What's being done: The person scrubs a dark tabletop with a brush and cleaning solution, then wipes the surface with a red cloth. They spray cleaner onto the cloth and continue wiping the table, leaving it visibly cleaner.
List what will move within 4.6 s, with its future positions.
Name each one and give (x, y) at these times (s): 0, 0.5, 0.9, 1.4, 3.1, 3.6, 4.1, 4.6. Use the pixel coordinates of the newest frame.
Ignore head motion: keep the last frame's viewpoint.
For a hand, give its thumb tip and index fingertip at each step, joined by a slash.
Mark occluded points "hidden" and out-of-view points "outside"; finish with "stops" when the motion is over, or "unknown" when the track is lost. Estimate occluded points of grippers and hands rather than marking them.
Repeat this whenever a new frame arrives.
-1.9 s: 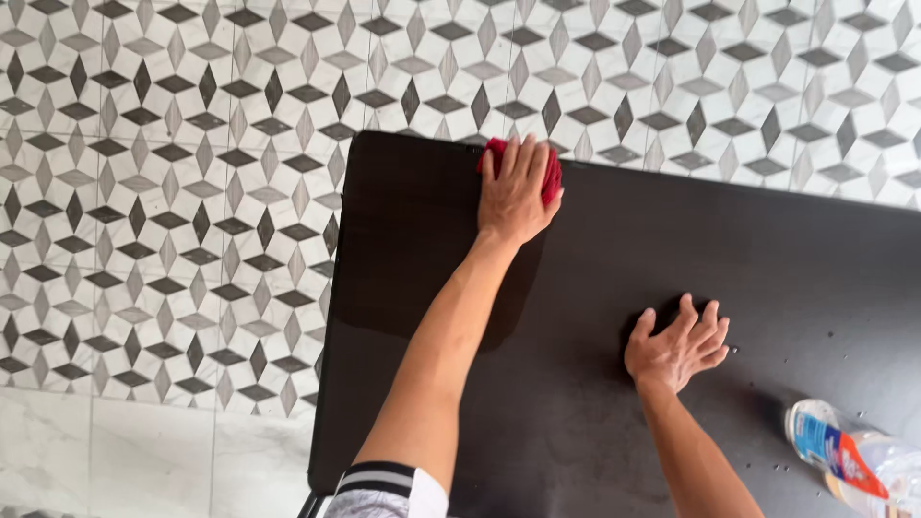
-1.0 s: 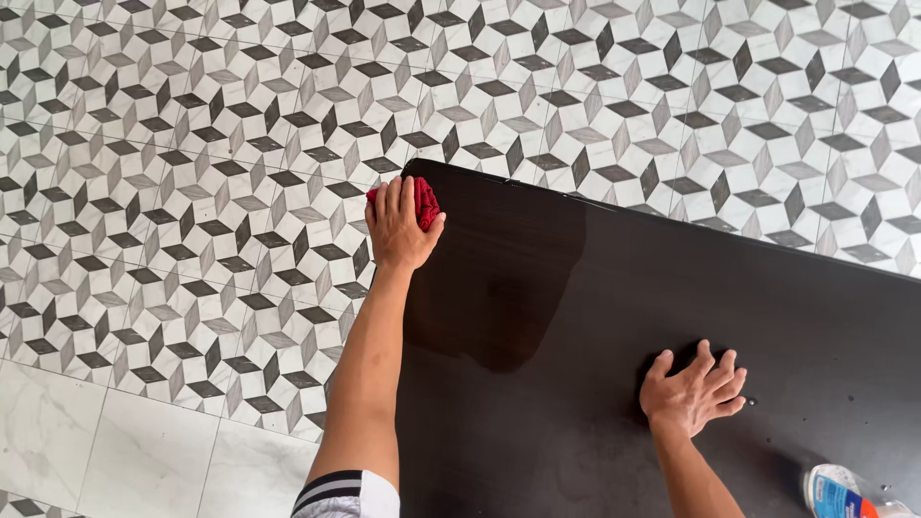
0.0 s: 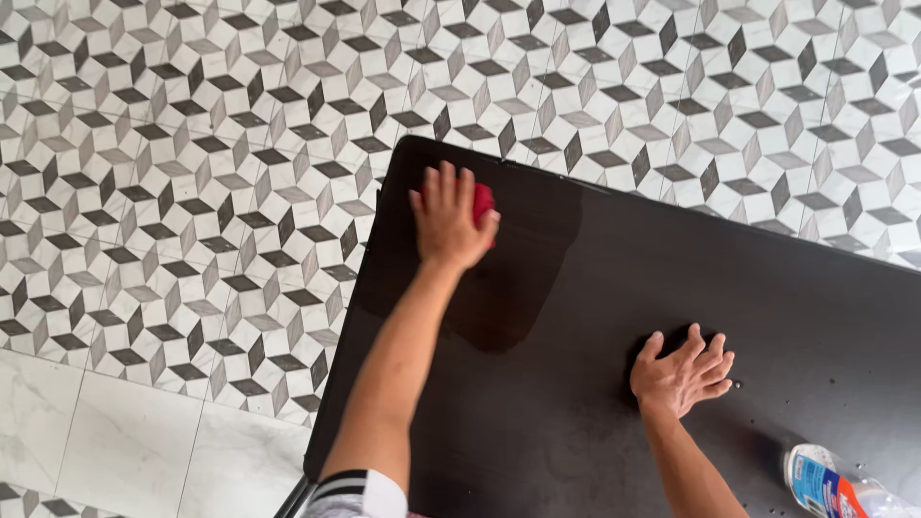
red cloth: (475, 207) (537, 234) (459, 211) (437, 257) (439, 147) (423, 181) (415, 263) (490, 292)
left hand: (493, 214)/(463, 169) (562, 249)/(544, 195) (469, 214)/(447, 173) (458, 272)/(429, 229) (443, 121)/(418, 104) (430, 180)/(405, 143) (429, 263)/(404, 226) (511, 306)/(491, 264)
right hand: (654, 336)/(699, 328) (659, 328)/(702, 320) (668, 328)/(712, 319) (673, 328)/(717, 321) (663, 329)/(705, 318) (667, 325)/(710, 316) (667, 328)/(711, 319) (627, 321)/(670, 297)

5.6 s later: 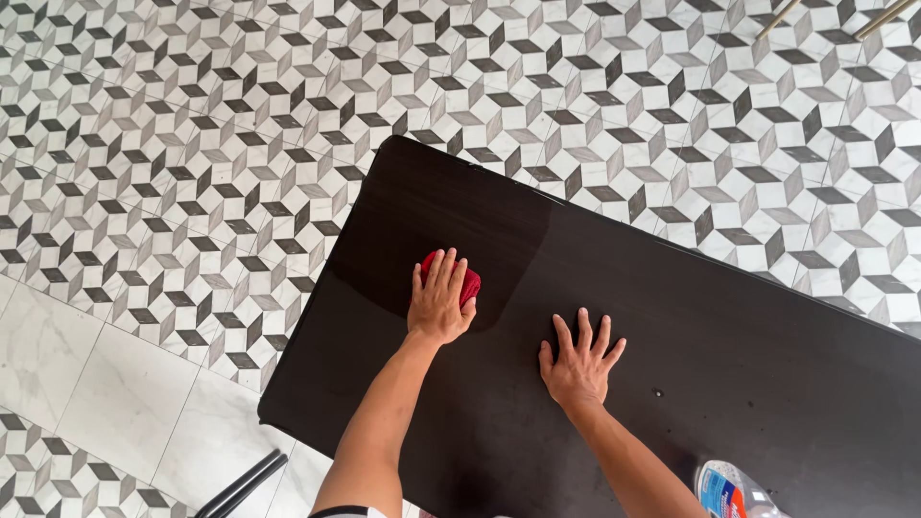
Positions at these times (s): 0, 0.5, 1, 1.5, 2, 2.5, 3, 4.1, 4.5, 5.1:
red cloth: (453, 281) (502, 222) (525, 193) (404, 232) (344, 401) (445, 485) (479, 493) (449, 466) (447, 454) (460, 433)
left hand: (471, 300)/(460, 259) (512, 249)/(510, 205) (541, 216)/(537, 173) (416, 237)/(401, 207) (327, 369)/(346, 362) (428, 451)/(450, 446) (450, 480)/(471, 463) (396, 491)/(415, 453) (380, 457)/(388, 428) (378, 394)/(369, 362)
right hand: (544, 346)/(559, 316) (539, 349)/(555, 318) (538, 352)/(553, 322) (535, 347)/(551, 319) (531, 350)/(547, 323) (483, 481)/(459, 458) (530, 472)/(490, 451) (490, 461)/(456, 434) (491, 451)/(465, 424) (497, 432)/(474, 411)

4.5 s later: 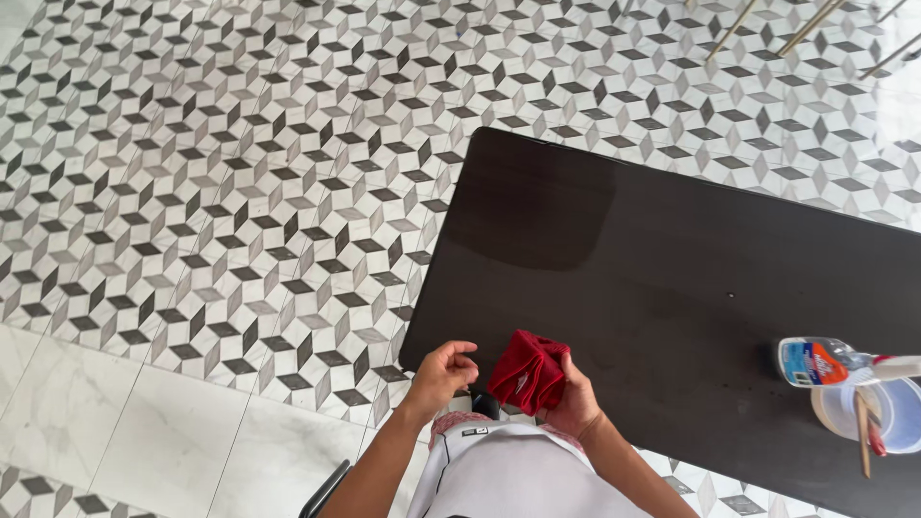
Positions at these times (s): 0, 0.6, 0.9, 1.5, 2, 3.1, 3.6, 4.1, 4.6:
red cloth: (528, 373) (535, 357) (510, 352) (549, 319) (489, 214) (485, 195) (494, 154) (467, 230) (535, 251)
left hand: (473, 372)/(475, 351) (447, 348)/(433, 326) (445, 322)/(421, 300) (428, 302)/(403, 283) (429, 288)/(412, 286) (434, 286)/(417, 284) (432, 285)/(414, 282) (437, 296)/(418, 295) (436, 299)/(419, 301)
right hand: (571, 352)/(537, 350) (570, 342)/(542, 340) (553, 338)/(525, 338) (592, 307)/(561, 306) (513, 221)/(500, 209) (474, 219)/(475, 187) (471, 173)/(481, 144) (447, 257)/(455, 220) (513, 275)/(525, 244)

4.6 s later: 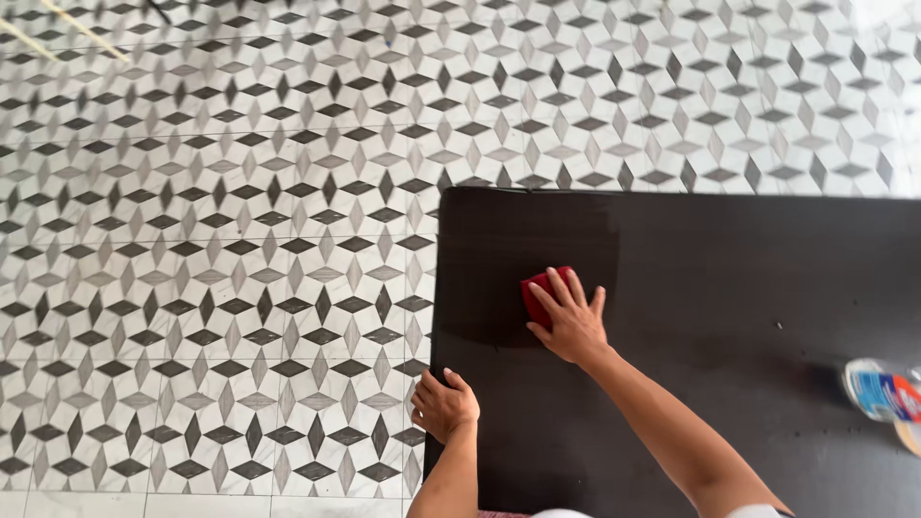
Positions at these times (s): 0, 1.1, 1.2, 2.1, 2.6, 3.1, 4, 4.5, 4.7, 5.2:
red cloth: (547, 295) (564, 303) (562, 307) (589, 237) (589, 206) (533, 199) (592, 207) (590, 194) (589, 203) (588, 244)
left hand: (448, 372)/(429, 374) (454, 379)/(433, 378) (454, 381)/(432, 382) (458, 379)/(436, 380) (464, 395)/(440, 396) (462, 391)/(437, 389) (457, 388)/(435, 388) (447, 375)/(425, 377) (447, 373)/(424, 374) (446, 351)/(421, 351)
right hand: (529, 330)/(533, 287) (540, 334)/(547, 291) (540, 337)/(544, 293) (561, 260)/(574, 217) (562, 239)/(578, 193) (505, 229)/(514, 182) (565, 228)/(573, 187) (563, 217)/(574, 178) (560, 219)/(570, 178) (558, 262)/(569, 225)

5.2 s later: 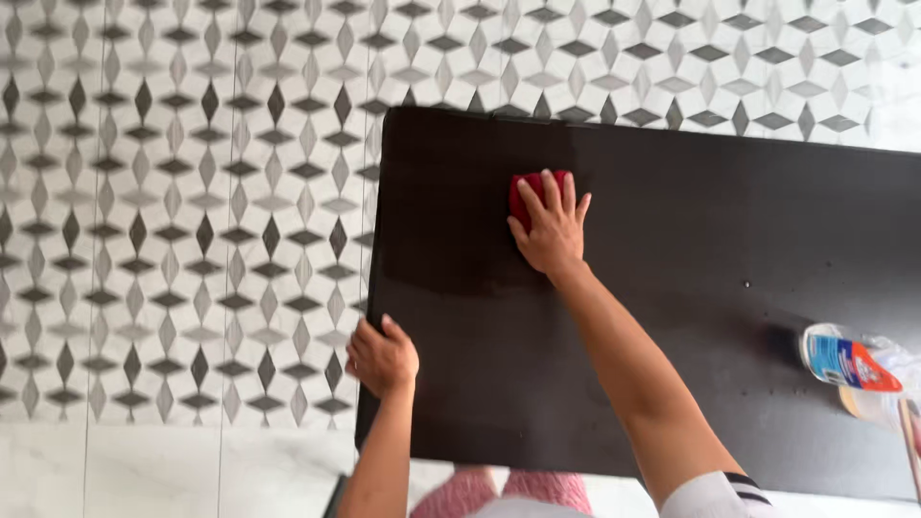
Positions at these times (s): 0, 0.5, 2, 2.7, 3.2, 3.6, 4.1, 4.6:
red cloth: (538, 197) (514, 219) (461, 288) (477, 409) (591, 401) (712, 388) (747, 381) outside
left hand: (385, 318)/(360, 318) (385, 303)/(361, 305) (412, 326)/(379, 321) (491, 400)/(491, 365) (592, 394)/(576, 377) (641, 400)/(643, 391) (684, 395)/(682, 389) (692, 415)/(681, 401)
right hand: (506, 217)/(517, 176) (486, 247)/(499, 203) (468, 304)/(450, 261) (489, 420)/(472, 379) (591, 394)/(581, 350) (687, 374)/(663, 335) (720, 374)/(694, 330) outside

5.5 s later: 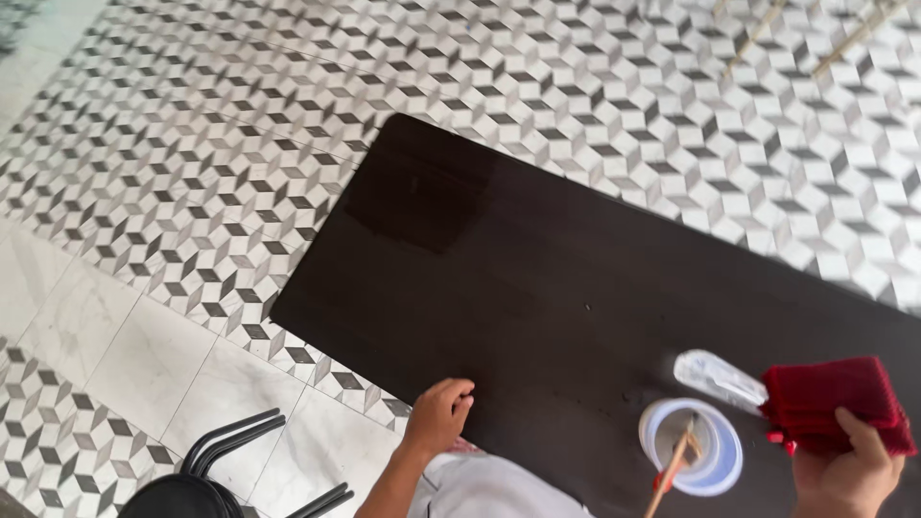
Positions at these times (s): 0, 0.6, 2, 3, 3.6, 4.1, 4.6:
red cloth: (835, 407) (647, 446) (588, 377) (588, 377) (588, 377) (588, 377) (601, 369)
clear spray bottle with white and red trigger: (728, 383) (728, 383) (728, 383) (715, 349) (557, 350) (491, 424) (419, 401)
left hand: (468, 399)/(469, 387) (532, 442)/(546, 403) (516, 363)/(505, 350) (491, 371)/(485, 360) (544, 402)/(532, 341) (500, 431)/(502, 383) (430, 395)/(423, 355)
right hand: (840, 422)/(855, 396) (645, 465)/(662, 437) (758, 416)/(803, 413) (753, 360)/(790, 352) (581, 378)/(569, 360) (580, 385)/(594, 326) (610, 381)/(630, 338)

